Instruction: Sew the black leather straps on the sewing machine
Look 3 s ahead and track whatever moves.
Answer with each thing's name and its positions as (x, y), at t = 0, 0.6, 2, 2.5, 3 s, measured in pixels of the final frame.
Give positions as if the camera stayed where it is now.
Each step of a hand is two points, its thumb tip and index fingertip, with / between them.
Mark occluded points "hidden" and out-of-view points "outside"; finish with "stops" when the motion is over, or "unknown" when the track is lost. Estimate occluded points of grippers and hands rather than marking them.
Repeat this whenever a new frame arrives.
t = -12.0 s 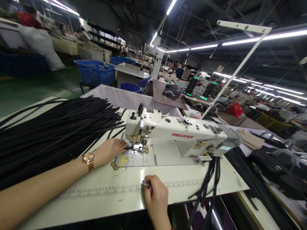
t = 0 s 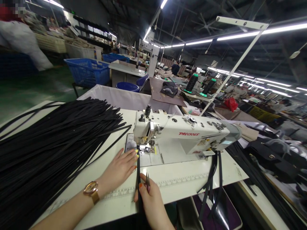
black leather strap: (139, 172) (139, 173) hidden (139, 159) (139, 162)

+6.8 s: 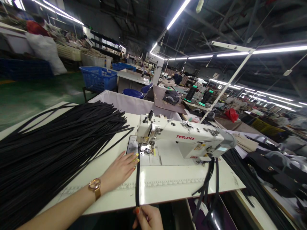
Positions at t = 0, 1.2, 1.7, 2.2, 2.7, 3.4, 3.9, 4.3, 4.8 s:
black leather strap: (138, 179) (138, 179) (138, 177) (138, 178) (138, 177) (138, 177) (138, 175) (139, 167) (139, 156)
right hand: (137, 206)/(132, 223) (137, 207)/(135, 227) (137, 207)/(135, 227) (137, 208)/(135, 227) (136, 207)/(135, 225) (137, 208)/(135, 224) (137, 208)/(134, 226) (146, 200)/(144, 216) (157, 177)/(153, 178)

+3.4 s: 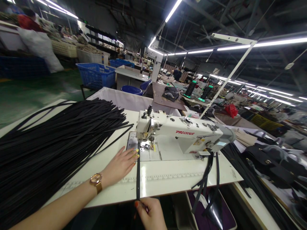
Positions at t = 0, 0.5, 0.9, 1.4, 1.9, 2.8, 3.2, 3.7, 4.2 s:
black leather strap: (138, 171) (139, 170) (139, 162) (139, 152) (139, 143) (139, 141) (138, 140) (137, 143) (135, 145)
right hand: (138, 200)/(136, 215) (138, 200)/(135, 217) (147, 193)/(144, 208) (157, 172)/(153, 172) (157, 172)/(152, 171) stops

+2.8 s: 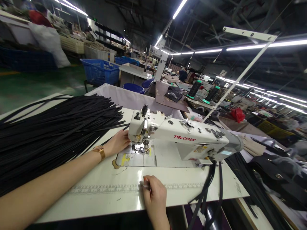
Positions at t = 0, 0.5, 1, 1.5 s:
black leather strap: (132, 144) (132, 143) (130, 145) (128, 148)

